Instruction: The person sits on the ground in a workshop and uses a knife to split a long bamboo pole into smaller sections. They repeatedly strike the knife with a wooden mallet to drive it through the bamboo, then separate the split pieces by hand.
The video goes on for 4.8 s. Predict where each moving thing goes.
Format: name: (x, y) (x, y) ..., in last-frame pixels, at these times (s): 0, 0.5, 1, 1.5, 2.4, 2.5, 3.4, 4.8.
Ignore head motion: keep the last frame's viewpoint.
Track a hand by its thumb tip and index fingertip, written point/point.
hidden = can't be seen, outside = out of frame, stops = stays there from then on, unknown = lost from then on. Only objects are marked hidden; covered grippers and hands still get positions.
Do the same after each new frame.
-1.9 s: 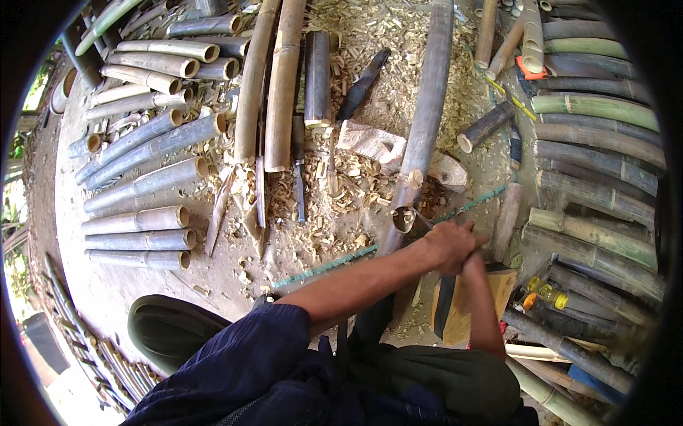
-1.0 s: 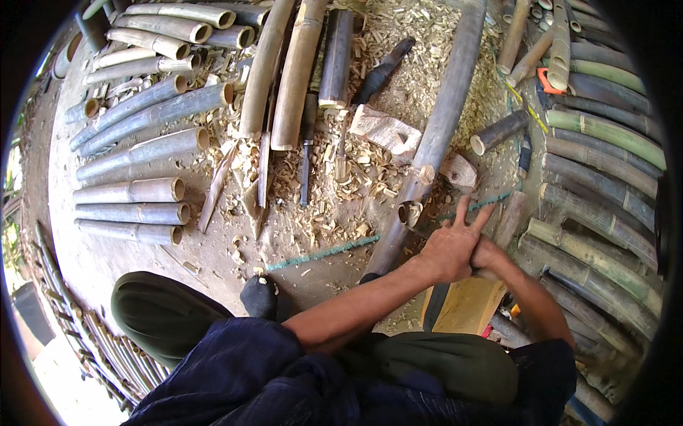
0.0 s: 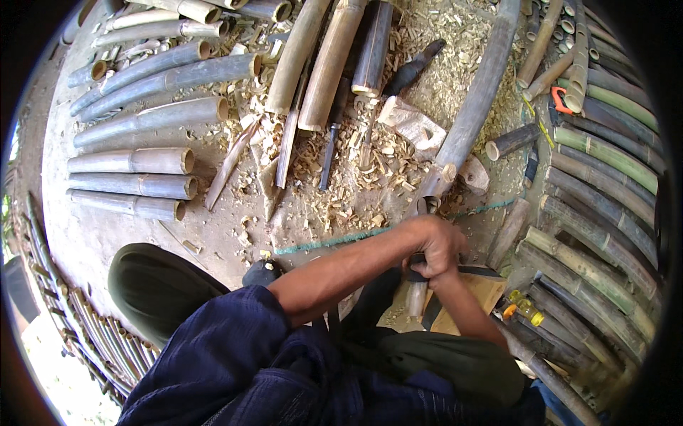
curved knife with black-wrapped handle: (417, 266) (405, 232) (388, 251) (382, 232) (444, 231) (451, 230) (503, 219) (485, 226)
chisel with wooden handle: (332, 133) (332, 133) (332, 133) (332, 133) (332, 133) (332, 133) (329, 125) (462, 256)
thick wooden mallet: (508, 233) (508, 233) (508, 233) (508, 233) (508, 233) (508, 233) (508, 233) (511, 319)
left hand: (428, 273)/(470, 242) (367, 233)/(366, 218) (363, 274)/(351, 256) (363, 257)/(350, 238) (452, 276)/(483, 266) (455, 264)/(489, 253) (325, 159)/(313, 150) (453, 263)/(455, 252)
right hand: (422, 230)/(419, 218) (412, 225)/(402, 223) (407, 229)/(394, 237) (398, 213)/(388, 219) (425, 252)/(435, 237) (434, 248)/(444, 231) (484, 217)/(489, 219) (490, 331)/(493, 313)

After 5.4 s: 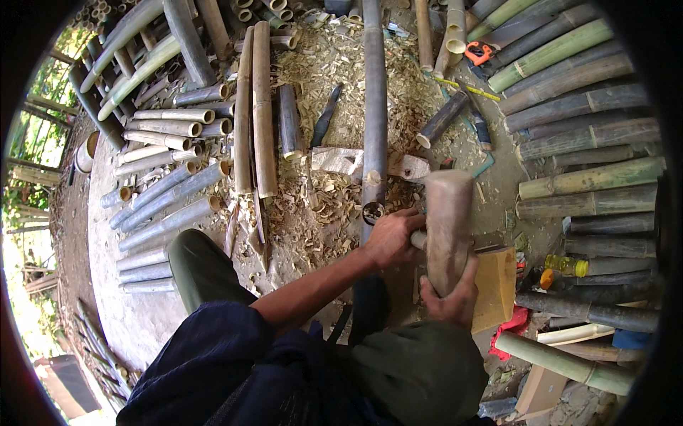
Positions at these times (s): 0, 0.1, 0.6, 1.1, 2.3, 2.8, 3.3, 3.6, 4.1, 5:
chisel with wooden handle: (415, 237) (412, 234) (426, 186) (392, 197) (325, 197) (342, 194) (337, 219) (339, 218) (358, 205) (387, 185)
thick wooden mallet: (448, 229) (442, 227) (527, 216) (400, 172) (407, 158) (301, 153) (381, 141) (392, 166) (325, 198) (442, 181)
left hand: (424, 246)/(426, 225) (421, 235)/(422, 217) (437, 208)/(432, 206) (408, 221)/(422, 204) (318, 168)/(326, 180) (364, 178)/(365, 170) (366, 200)/(372, 206) (368, 203)/(374, 208) (375, 203)/(367, 184) (406, 197)/(403, 199)
right hand: (439, 279)/(477, 248) (432, 279)/(462, 240) (479, 244)/(520, 228) (422, 232)/(443, 179) (423, 224)/(451, 149) (382, 203)/(335, 126) (414, 217)/(426, 129) (419, 230)/(439, 150) (410, 233)/(351, 172) (434, 235)/(462, 191)

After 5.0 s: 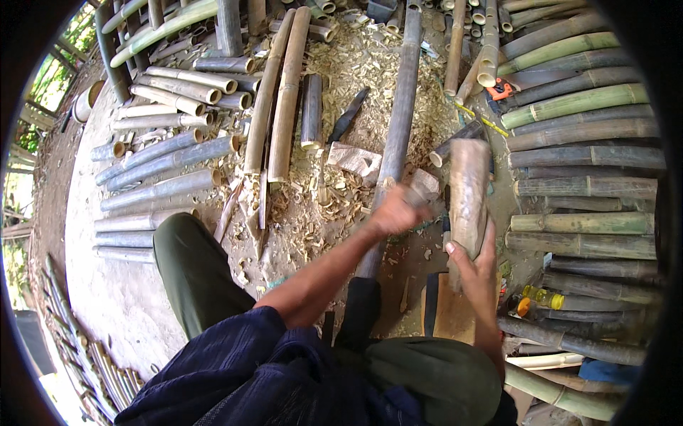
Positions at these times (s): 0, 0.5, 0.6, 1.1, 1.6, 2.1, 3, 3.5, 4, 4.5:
chisel with wooden handle: (413, 197) (321, 207) stops
thick wooden mallet: (468, 204) (416, 273) (417, 271) (417, 271) (419, 269) (424, 300) (525, 249) (458, 253) (399, 273) (418, 267)
short dark bamboo tube: (454, 143) (454, 143) (454, 143) (454, 152) (413, 195) (430, 235) (434, 238) (425, 241) (386, 229) (388, 229)
left hand: (424, 213)/(419, 214) (325, 206)/(304, 193) (348, 228)/(335, 206) (382, 220)/(380, 209) (427, 224)/(415, 197) (435, 257)/(445, 222) (428, 251)/(436, 221) (425, 253)/(430, 210) (419, 248)/(419, 215) (426, 253)/(426, 220)
right hand: (449, 251)/(478, 217) (430, 245)/(445, 240) (445, 203)/(451, 206) (450, 174)/(442, 173) (408, 274)/(422, 264) (424, 290)/(434, 281) (487, 265)/(501, 264) (429, 278)/(457, 266) (393, 294)/(419, 281) (401, 274)/(432, 252)

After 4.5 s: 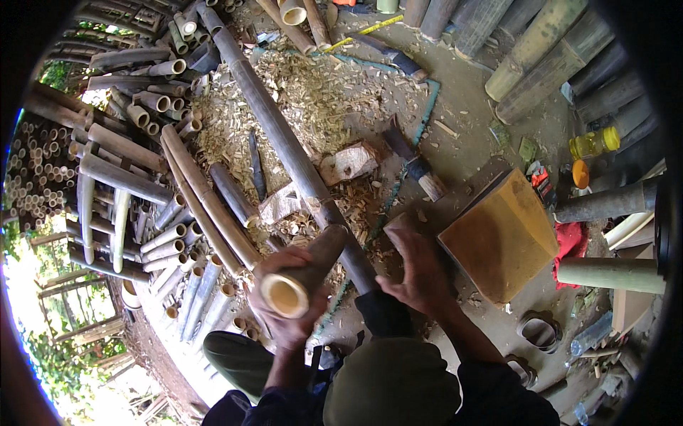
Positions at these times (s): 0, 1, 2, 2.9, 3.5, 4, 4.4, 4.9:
curved knife with black-wrapped handle: (415, 163) (380, 219) (344, 284) (298, 265) (321, 261) (368, 218) (327, 229) (334, 232)
short dark bamboo tube: (304, 272) (378, 73) stops
left hand: (326, 286)/(300, 256) (380, 283)/(355, 258) (348, 321)/(332, 313) (290, 287)/(282, 287) (324, 293)/(313, 296) (409, 228)/(409, 180) (357, 212)/(316, 161) (368, 215)/(309, 176)
right hand: (383, 274)/(393, 231) (384, 216)/(384, 193) (353, 250)/(351, 263) (317, 241)/(313, 250) (344, 246)/(327, 251) (415, 214)/(415, 194) (361, 188)/(358, 172) (384, 201)/(370, 190)

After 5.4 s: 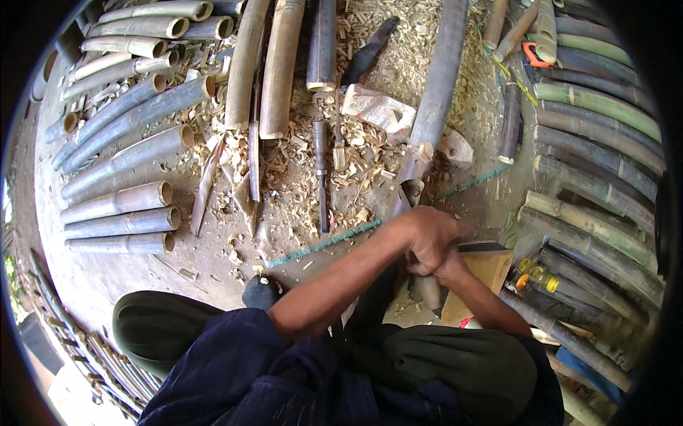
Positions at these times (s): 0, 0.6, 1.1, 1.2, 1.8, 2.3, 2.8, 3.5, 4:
curved knife with black-wrapped handle: (412, 204) (433, 189) (423, 190) (422, 205) (404, 254) (406, 191) (386, 231) (444, 237) (432, 189)
left hand: (413, 264)/(459, 235) (455, 220)/(497, 190) (462, 208)/(467, 146) (465, 232)/(476, 173) (365, 299)/(359, 257) (330, 220)/(326, 202) (350, 264)/(335, 245) (410, 300)/(416, 280) (459, 219)/(492, 179)
right hand: (410, 248)/(410, 229) (454, 200)/(456, 186) (443, 192)/(441, 189) (446, 216)/(443, 214) (419, 233)/(400, 235) (395, 196)/(381, 200) (384, 204)/(373, 216) (406, 240)/(397, 235) (449, 199)/(450, 183)

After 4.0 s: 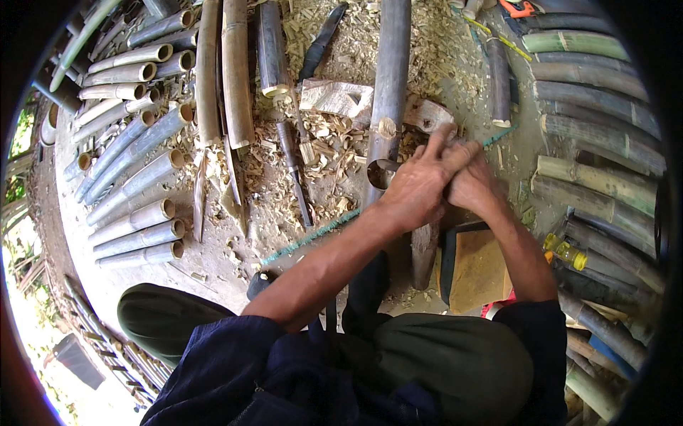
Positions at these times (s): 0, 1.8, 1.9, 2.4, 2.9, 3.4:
curved knife with black-wrapped handle: (393, 166) (506, 182) (506, 182) (506, 182) (506, 182) hidden
chisel with wooden handle: (292, 170) (292, 170) (292, 170) (468, 166) (451, 157) (340, 169)
thick wooden mallet: (425, 252) (427, 236) (428, 238) (468, 263) (541, 210) (513, 185)
left hand: (443, 197)/(471, 145) (293, 129)/(276, 126) (299, 125)/(283, 122) (477, 193)/(456, 180) (467, 178)/(456, 164) (373, 144)/(381, 151)
right hand: (434, 176)/(433, 158) (415, 261)/(438, 250) (413, 269)/(439, 258) (443, 280)/(454, 260) (492, 255)/(540, 215) (482, 261)/(530, 195)

